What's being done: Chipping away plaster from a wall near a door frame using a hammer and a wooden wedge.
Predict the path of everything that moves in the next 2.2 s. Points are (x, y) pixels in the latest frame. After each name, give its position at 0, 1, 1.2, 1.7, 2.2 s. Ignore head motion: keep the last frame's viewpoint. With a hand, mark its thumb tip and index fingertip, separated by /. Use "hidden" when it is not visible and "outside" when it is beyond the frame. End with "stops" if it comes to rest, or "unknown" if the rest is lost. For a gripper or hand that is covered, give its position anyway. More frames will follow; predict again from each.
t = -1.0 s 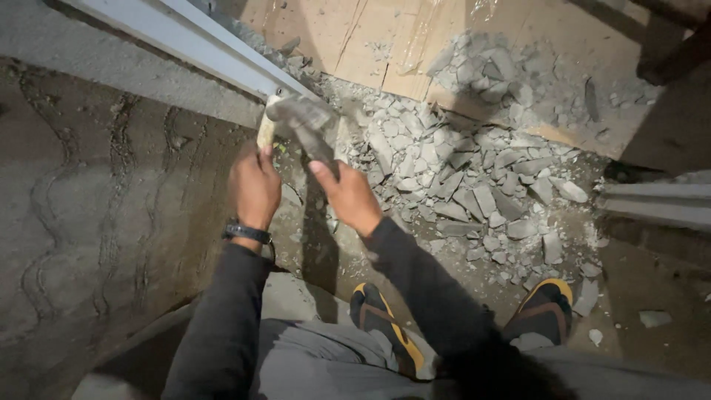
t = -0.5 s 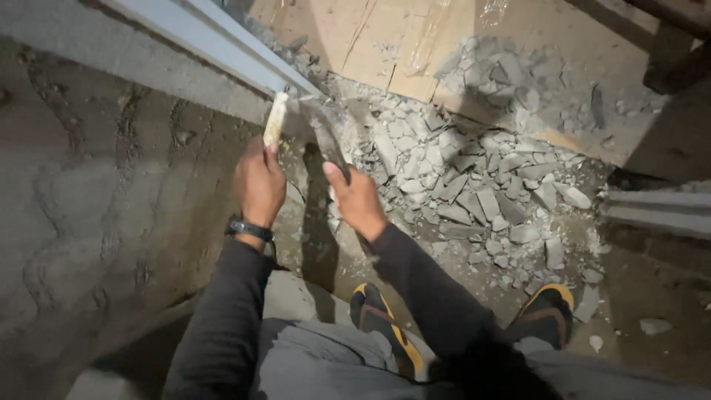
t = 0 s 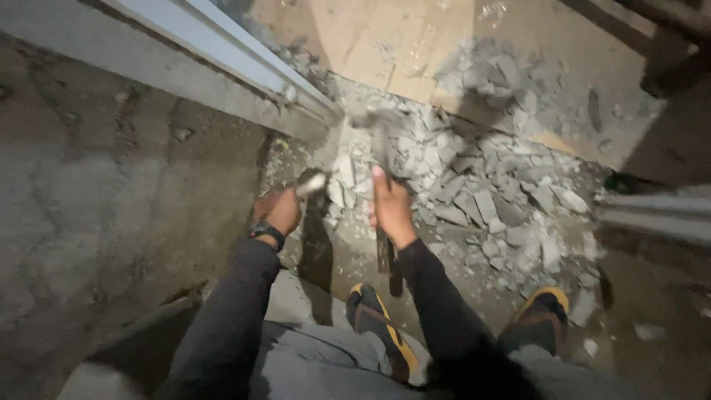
hammer with dark handle: (381, 178) (363, 186) (369, 192) (352, 192) (357, 192)
pale wooden wedge: (310, 186) (291, 139) (290, 136) (291, 135) (291, 146)
left hand: (294, 198)/(289, 199) (278, 166)/(275, 157) (277, 161)/(277, 156) (274, 163)/(276, 155) (277, 170)/(275, 161)
right hand: (376, 171)/(373, 196) (342, 195)/(350, 206) (338, 199)/(344, 211) (331, 199)/(334, 205) (336, 194)/(339, 211)

